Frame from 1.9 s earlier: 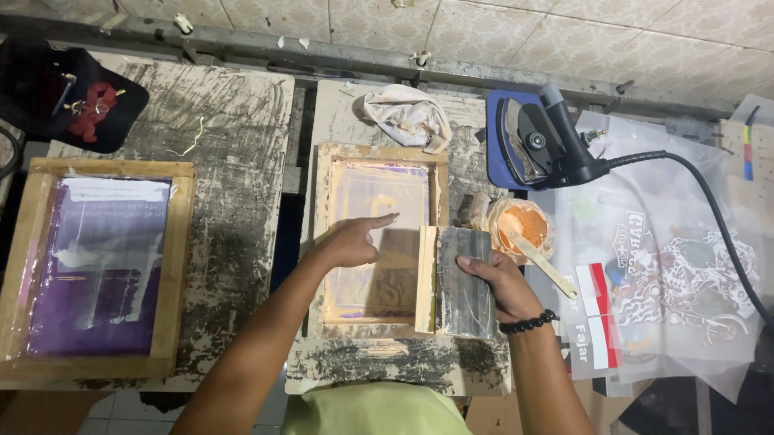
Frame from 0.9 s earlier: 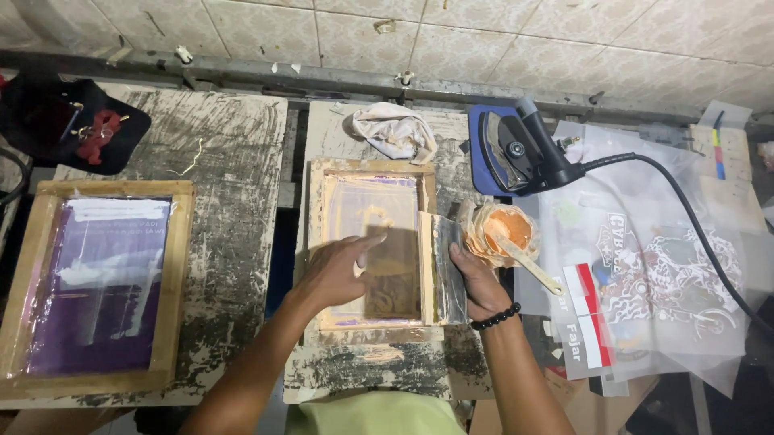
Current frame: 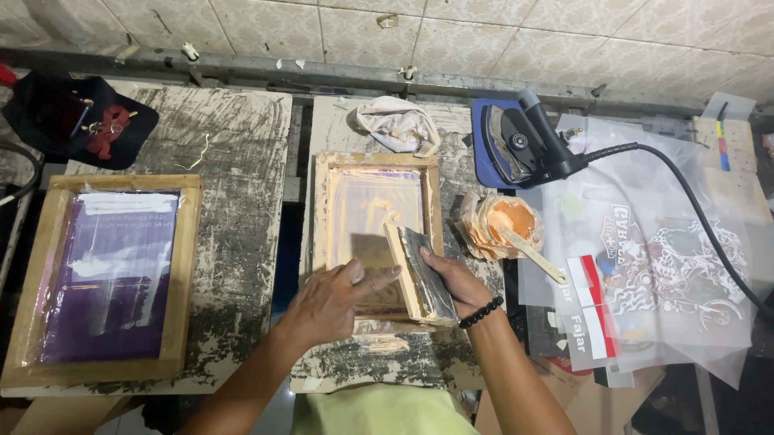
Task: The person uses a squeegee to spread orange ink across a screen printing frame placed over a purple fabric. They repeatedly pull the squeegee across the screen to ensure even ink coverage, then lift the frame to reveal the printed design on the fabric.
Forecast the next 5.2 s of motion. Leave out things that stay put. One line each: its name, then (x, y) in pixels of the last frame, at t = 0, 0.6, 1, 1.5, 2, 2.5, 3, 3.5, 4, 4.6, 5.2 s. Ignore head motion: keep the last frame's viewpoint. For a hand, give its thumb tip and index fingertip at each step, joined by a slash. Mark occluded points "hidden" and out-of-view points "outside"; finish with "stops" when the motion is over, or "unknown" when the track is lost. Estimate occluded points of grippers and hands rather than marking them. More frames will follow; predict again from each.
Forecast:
metal-handled squeegee: (421, 275) (420, 276) (424, 265) (420, 271) (421, 278) (446, 267) (447, 277) (451, 272) (445, 277) (452, 286) (462, 287)
left hand: (342, 301)/(400, 272) (337, 270)/(381, 229) (346, 321)/(400, 305) (336, 302)/(398, 284) (333, 267)/(388, 245) (356, 266)/(357, 201) (362, 262)/(366, 219) (354, 261)/(345, 227) (364, 280)/(354, 229) (365, 264)/(364, 265) (377, 275)/(369, 226)
right hand: (419, 248)/(408, 260) (422, 253)/(419, 261) (425, 242)/(424, 246) (428, 247)/(431, 249) (433, 254)/(437, 254) (446, 241)/(450, 244) (446, 247)/(447, 248) (455, 245)/(458, 248) (442, 248)/(446, 249) (453, 256)/(455, 256) (464, 255)/(466, 254)

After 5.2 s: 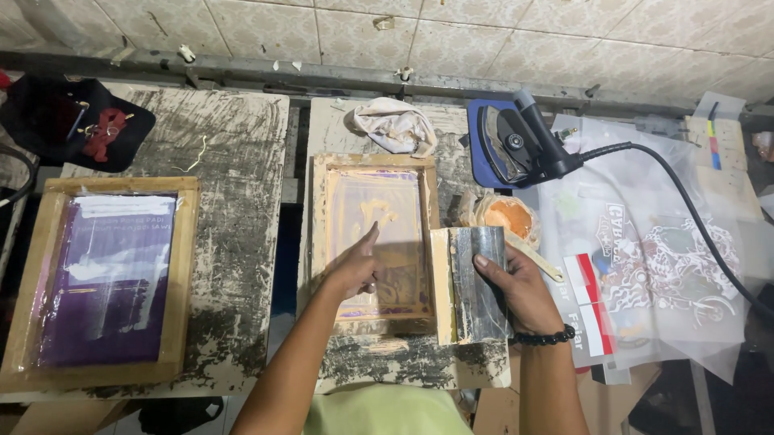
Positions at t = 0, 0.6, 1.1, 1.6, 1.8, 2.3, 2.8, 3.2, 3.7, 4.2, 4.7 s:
metal-handled squeegee: (470, 285) (463, 275) (431, 235) (414, 222) (392, 220) (388, 204) (383, 227) (385, 224) (383, 206) (386, 219) (385, 196)
left hand: (384, 275)/(374, 227) (383, 294)/(373, 245) (351, 297)/(345, 257) (350, 288)/(334, 252) stops
right hand: (472, 254)/(473, 252) (464, 249)/(470, 247) (422, 231)/(440, 224) (406, 219)/(422, 198) (387, 216)/(400, 186) (384, 212)/(380, 206) (378, 239)/(369, 231) (380, 232)/(371, 223) (381, 212)/(376, 210) (380, 226)/(371, 218) (382, 200)/(380, 197)

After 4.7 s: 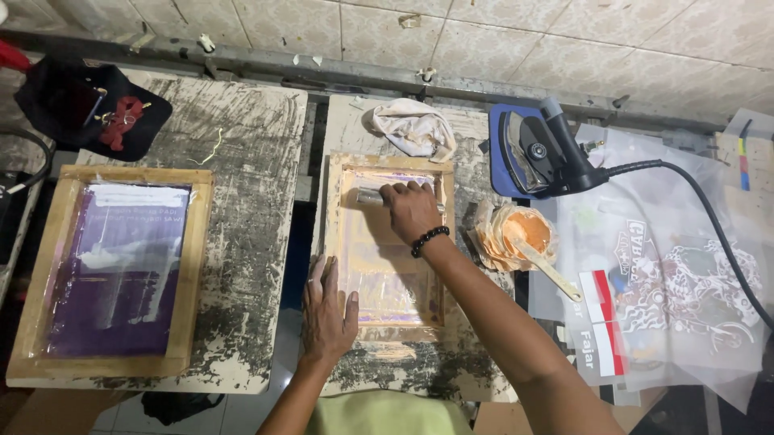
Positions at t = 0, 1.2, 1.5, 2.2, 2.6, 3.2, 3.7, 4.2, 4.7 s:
metal-handled squeegee: (394, 199) (391, 222) (400, 228) (398, 204) (393, 236) (398, 199) (394, 236) (396, 201) (395, 250)
right hand: (391, 204)/(389, 200) (386, 227)/(385, 229) (389, 235)/(384, 231) (396, 204)/(384, 197) (387, 244)/(380, 226) (395, 207)/(392, 201) (389, 238)/(384, 237) (395, 208)/(391, 206) (388, 259)/(381, 241)

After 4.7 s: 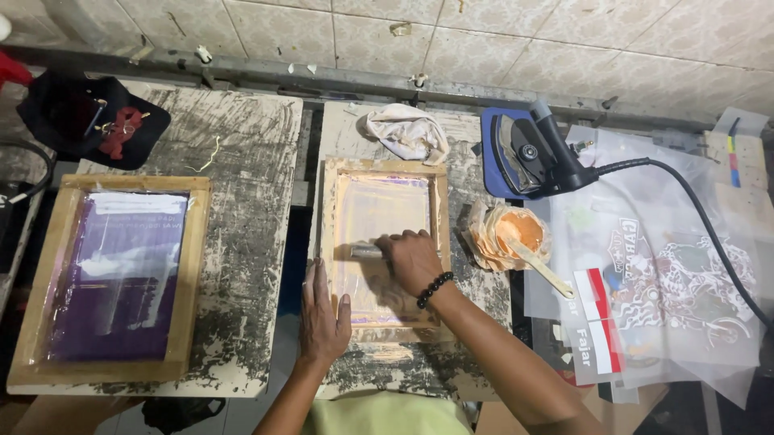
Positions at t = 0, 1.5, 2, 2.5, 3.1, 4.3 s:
metal-handled squeegee: (391, 251) (390, 259) (387, 220) (389, 222) (389, 198) (394, 204)
right hand: (384, 261)/(376, 243) (383, 263)/(375, 258) (388, 227)/(386, 226) (380, 226)/(374, 220) (388, 207)/(386, 202) (395, 214)/(391, 209)

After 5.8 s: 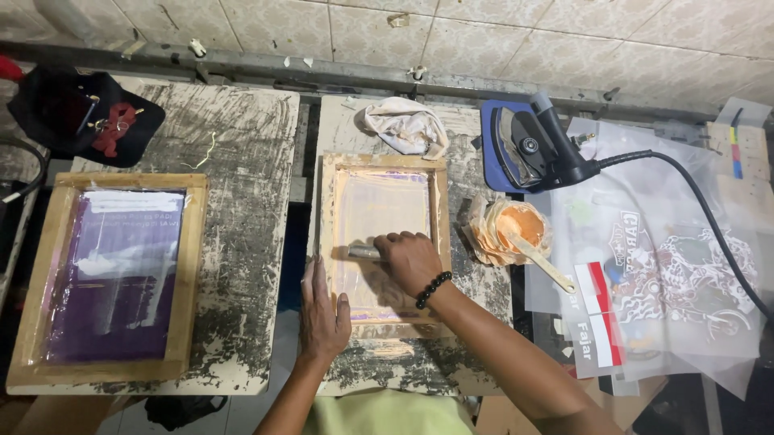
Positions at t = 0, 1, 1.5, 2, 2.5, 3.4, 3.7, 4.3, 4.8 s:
metal-handled squeegee: (388, 254) (386, 245) (390, 251) (388, 217) (389, 217) (392, 262) (390, 221) (386, 216) (389, 214)
right hand: (384, 255)/(380, 249) (377, 252)/(378, 251) (382, 258)/(375, 251) (383, 226)/(381, 220) (383, 222)/(375, 214) (389, 268)/(384, 264) (385, 227)/(377, 218) (376, 210)/(372, 206) (382, 214)/(376, 202)

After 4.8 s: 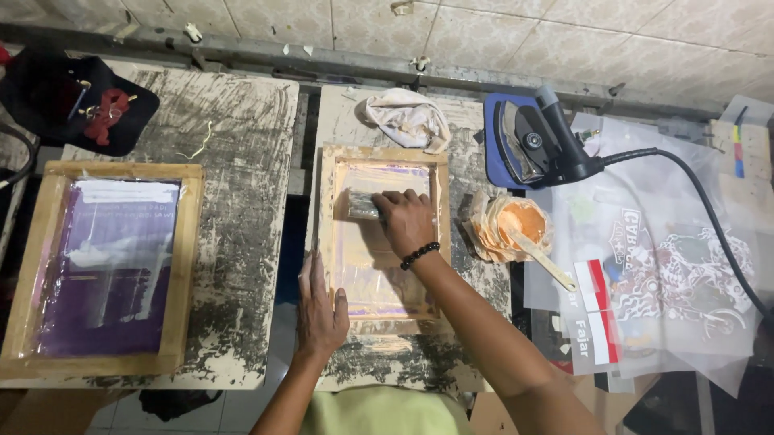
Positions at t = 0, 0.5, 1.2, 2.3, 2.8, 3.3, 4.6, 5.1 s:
metal-handled squeegee: (387, 208) (388, 189) (389, 266) (382, 206) (402, 182) (435, 242) (444, 264) (444, 264)
left hand: (338, 288)/(318, 252) (335, 287)/(318, 247) (334, 290)/(318, 248) (331, 287)/(315, 247) (334, 290)/(317, 247) (334, 292)/(317, 251) (312, 319)/(290, 286) (291, 296)/(273, 264)
right hand: (380, 207)/(375, 195) (385, 200)/(384, 192) (389, 268)/(391, 263) (380, 223)/(380, 192) (402, 197)/(412, 177) (426, 223)/(442, 223) (452, 308)/(454, 302) (469, 288)/(470, 293)

